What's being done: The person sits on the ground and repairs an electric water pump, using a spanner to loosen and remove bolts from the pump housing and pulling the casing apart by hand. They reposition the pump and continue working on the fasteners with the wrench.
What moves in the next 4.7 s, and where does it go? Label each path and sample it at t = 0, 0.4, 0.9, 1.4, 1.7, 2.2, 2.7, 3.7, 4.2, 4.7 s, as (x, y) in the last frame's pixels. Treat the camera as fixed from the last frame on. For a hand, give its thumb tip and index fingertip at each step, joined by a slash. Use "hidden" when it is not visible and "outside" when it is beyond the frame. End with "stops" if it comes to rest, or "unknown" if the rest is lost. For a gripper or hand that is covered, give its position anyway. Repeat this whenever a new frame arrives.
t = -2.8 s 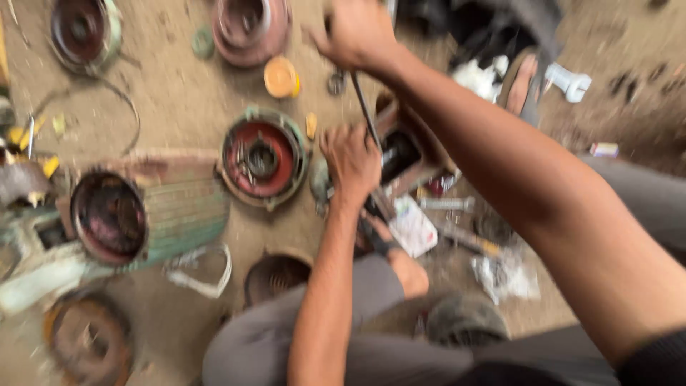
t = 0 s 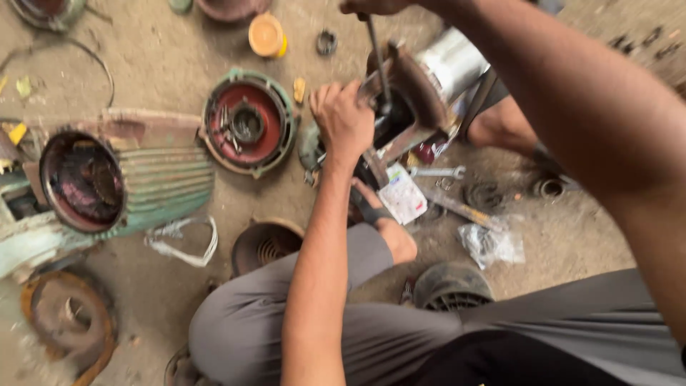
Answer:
pump rotor assembly with rusty bracket: (405, 99) (404, 97) (400, 94) (399, 94) (398, 93) (401, 109) (410, 97) (400, 98) (394, 105) (393, 116)
long steel ring spanner: (376, 54) (440, 126) (413, 157) (408, 156) (399, 131) (350, 79) (390, 54) (407, 157) (396, 170) (408, 164)
left hand: (356, 100)/(358, 84) (352, 99)/(356, 79) (345, 100)/(347, 80) (342, 99)/(345, 79) (346, 108)/(349, 86) (354, 106)/(350, 95) (352, 104)/(356, 84) (341, 104)/(346, 84) (335, 112)/(340, 92) (330, 135)/(334, 113)
right hand: (360, 14)/(367, 16) (463, 135)/(470, 126) (436, 195)/(442, 182) (421, 179)/(422, 168) (417, 102)/(413, 106) (293, 4)/(310, 20) (364, 9)/(389, 2) (432, 194)/(445, 187) (399, 221)/(397, 201) (331, 163)/(332, 126)

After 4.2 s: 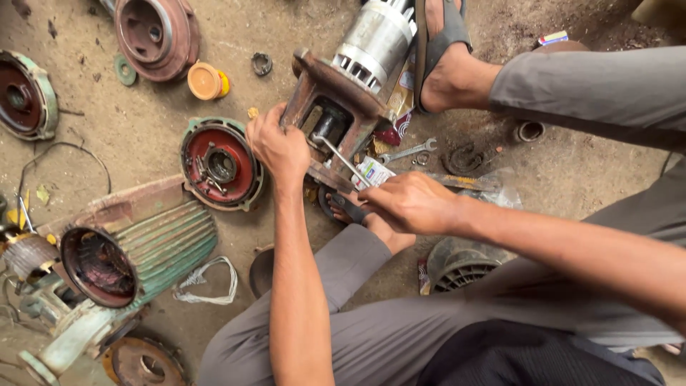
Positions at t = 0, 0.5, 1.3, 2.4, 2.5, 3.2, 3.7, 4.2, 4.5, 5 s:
pump rotor assembly with rusty bracket: (341, 99) (345, 110) (340, 89) (343, 104) (343, 103) (355, 83) (349, 86) (349, 71) (350, 66) (333, 82)
long steel ring spanner: (352, 168) (362, 157) (378, 141) (348, 153) (347, 152) (301, 121) (267, 98) (298, 31) outside (410, 139)
left hand: (286, 128)/(284, 107) (290, 150)/(285, 128) (292, 118)/(288, 99) (292, 145)/(284, 117) (292, 148)/(284, 119) (296, 125)/(278, 116) (296, 135)/(294, 117) (304, 86)/(300, 74) (300, 68)/(301, 58) (280, 120)/(260, 118)
right hand: (371, 217)/(362, 198) (269, 192)/(253, 159) (416, 163)/(424, 155) (373, 186)/(379, 181) (362, 185)/(378, 181) (220, 87)/(250, 90) (160, 12)/(191, 19) outside outside (420, 122)/(439, 91)

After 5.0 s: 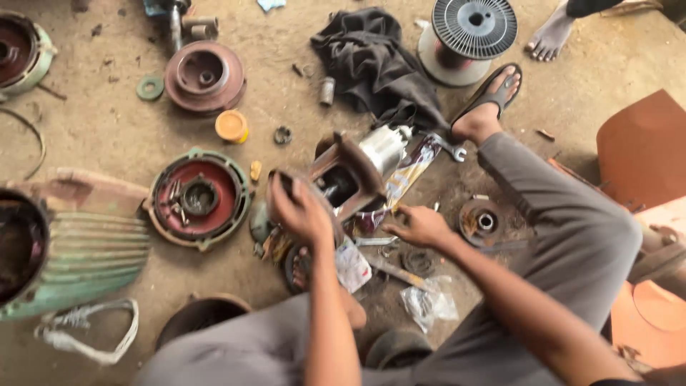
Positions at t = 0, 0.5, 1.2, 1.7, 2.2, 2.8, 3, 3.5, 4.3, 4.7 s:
pump rotor assembly with rusty bracket: (348, 175) (338, 182) (364, 204) (356, 165) (358, 166) (372, 203) (373, 199) (364, 185) (352, 181) (365, 170)
long steel ring spanner: (377, 240) (414, 224) hidden hidden hidden hidden hidden hidden hidden hidden
left hand: (297, 184)/(278, 177) (328, 228)/(274, 232) (353, 233)/(302, 232) (328, 147)/(286, 148) (319, 178)/(286, 172) (338, 215)/(309, 231) (339, 201)/(307, 222) (315, 146)/(282, 179) (308, 130)/(282, 123) (319, 120)/(295, 104)
right hand: (387, 230)/(402, 215) (364, 186)/(368, 190) (389, 192)/(394, 200) (362, 125)/(368, 139) (382, 185)/(378, 193) (397, 194)/(399, 200) (398, 189)/(398, 199) (372, 145)/(379, 161) (350, 135)/(361, 146) (404, 185)/(409, 194)

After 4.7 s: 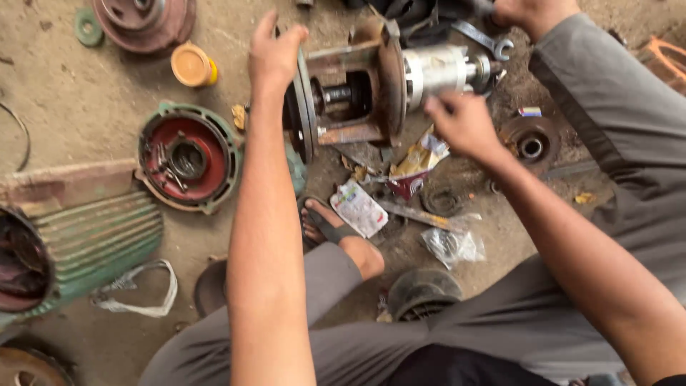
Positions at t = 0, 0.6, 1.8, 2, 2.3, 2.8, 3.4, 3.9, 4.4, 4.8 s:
long steel ring spanner: hidden hidden (386, 184) (381, 178) (402, 164) (395, 167) (368, 152) (368, 145) (372, 132) (375, 140)
left hand: (302, 28)/(268, 7) (312, 42)/(287, 33) (312, 34)/(270, 3) (312, 39)/(270, 7) (310, 42)/(269, 8) (309, 43)/(270, 9) (311, 41)/(270, 6) (315, 44)/(272, 11) (317, 39)/(275, 5) (318, 39)/(275, 5)
right hand: (427, 104)/(435, 112) (430, 190)/(418, 164) (413, 193)/(393, 203) (403, 188)/(384, 195) (401, 187)/(399, 174) (385, 167)/(395, 146) (371, 133)/(369, 160) (369, 131)/(353, 166) (371, 158)/(365, 146) (388, 183)/(384, 178)

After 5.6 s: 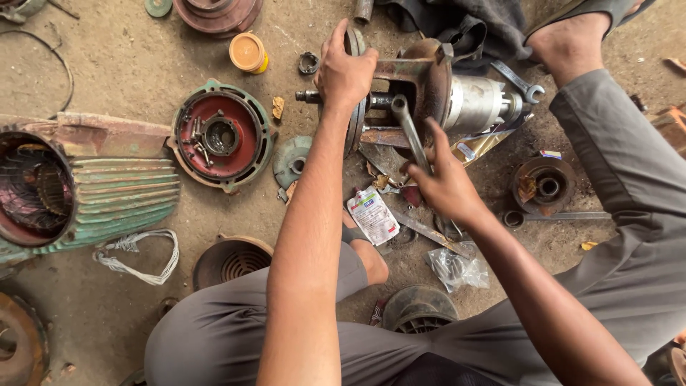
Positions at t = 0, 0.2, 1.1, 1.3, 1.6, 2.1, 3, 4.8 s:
long steel ring spanner: (416, 145) (411, 141) (395, 151) (395, 147) (410, 153) (417, 48) (398, 162) hidden
left hand: (370, 54)/(339, 20) (372, 52)/(343, 19) (372, 55)/(341, 20) (372, 55)/(340, 21) (374, 57)/(341, 21) (373, 62)/(338, 29) (355, 69)/(325, 35) (362, 63)/(333, 36)
right hand: (414, 172)/(430, 120) (404, 186)/(408, 145) (384, 167)/(393, 125) (387, 167)/(393, 126) (417, 184)/(429, 157) outside/(441, 4) (404, 203)/(408, 179) (465, 52)/(483, 36)

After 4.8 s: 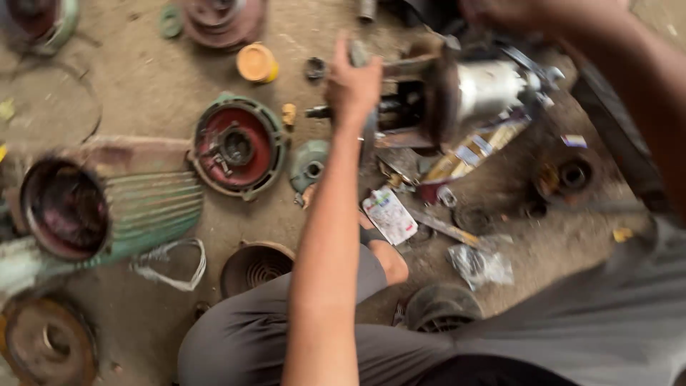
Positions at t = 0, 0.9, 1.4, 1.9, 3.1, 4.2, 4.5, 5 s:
long steel ring spanner: hidden (420, 155) (428, 141) hidden (414, 153) (421, 37) (424, 51) (461, 121)
left hand: (373, 62)/(342, 36) (374, 58)/(338, 27) (378, 61)/(340, 30) (376, 65)/(340, 34) (372, 60)/(336, 27) (371, 66)/(336, 34) (372, 61)/(337, 30) (377, 55)/(340, 20)
right hand: (482, 39)/(501, 21) (427, 189)/(432, 185) (451, 147)/(460, 137) unknown

